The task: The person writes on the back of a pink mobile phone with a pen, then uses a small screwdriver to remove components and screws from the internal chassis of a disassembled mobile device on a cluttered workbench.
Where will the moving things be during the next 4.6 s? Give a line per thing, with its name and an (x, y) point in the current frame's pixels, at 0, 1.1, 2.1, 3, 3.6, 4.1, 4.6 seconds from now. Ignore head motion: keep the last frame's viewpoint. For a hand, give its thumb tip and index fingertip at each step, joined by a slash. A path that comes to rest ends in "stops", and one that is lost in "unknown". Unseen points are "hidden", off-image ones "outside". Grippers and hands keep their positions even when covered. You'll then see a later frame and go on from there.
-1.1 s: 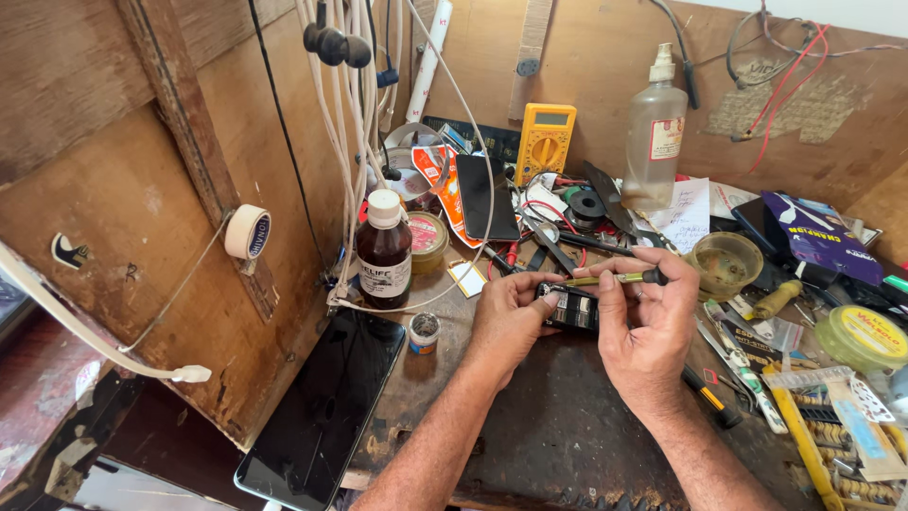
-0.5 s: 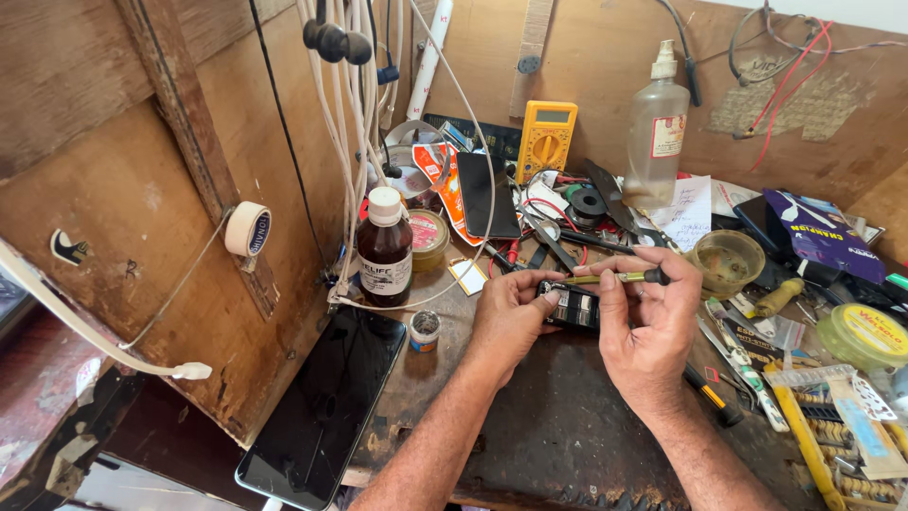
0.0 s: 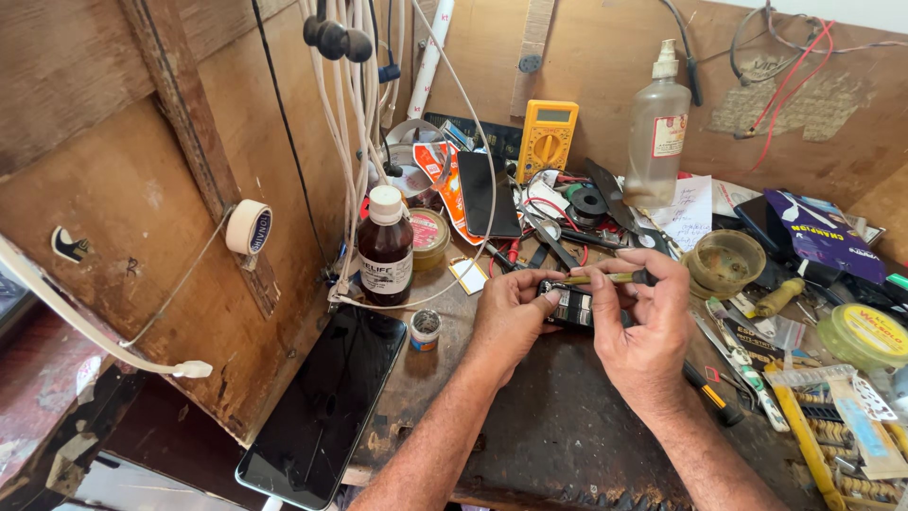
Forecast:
small yellow-green screwdriver: (610, 278) (585, 261) (583, 255) (584, 251) (583, 250) (600, 254) (667, 296)
right hand: (598, 276)/(630, 252) (576, 269)/(584, 236) (574, 265)/(582, 234) (569, 260)/(587, 233) (572, 265)/(581, 230) (582, 252)/(615, 225) (649, 292)/(652, 317)

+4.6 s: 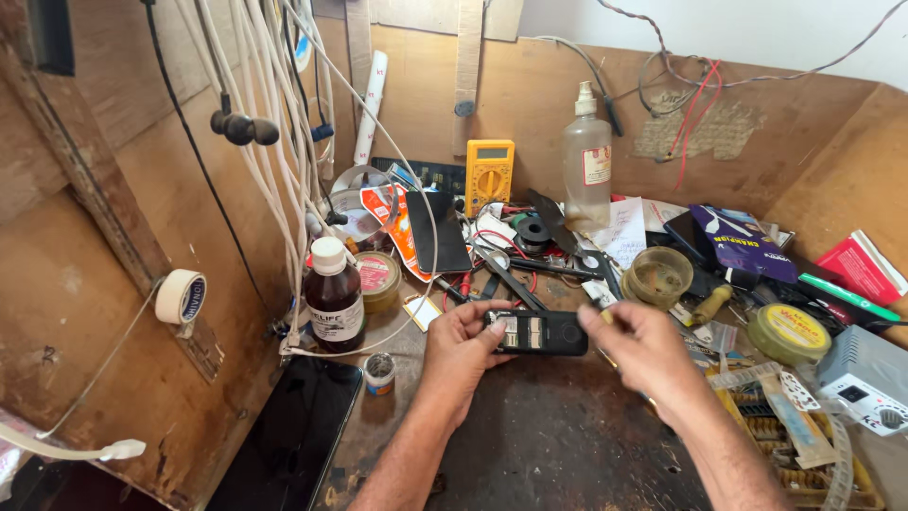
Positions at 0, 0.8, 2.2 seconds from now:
small black mobile phone with open back: (539, 334) (524, 341) (514, 340)
small yellow-green screwdriver: (606, 315) (614, 285) (577, 265)
left hand: (502, 324)/(510, 306) (523, 337)/(523, 314) (515, 334)/(519, 302)
right hand: (589, 314)/(596, 337) (589, 295)/(591, 305) (557, 276)/(561, 269)

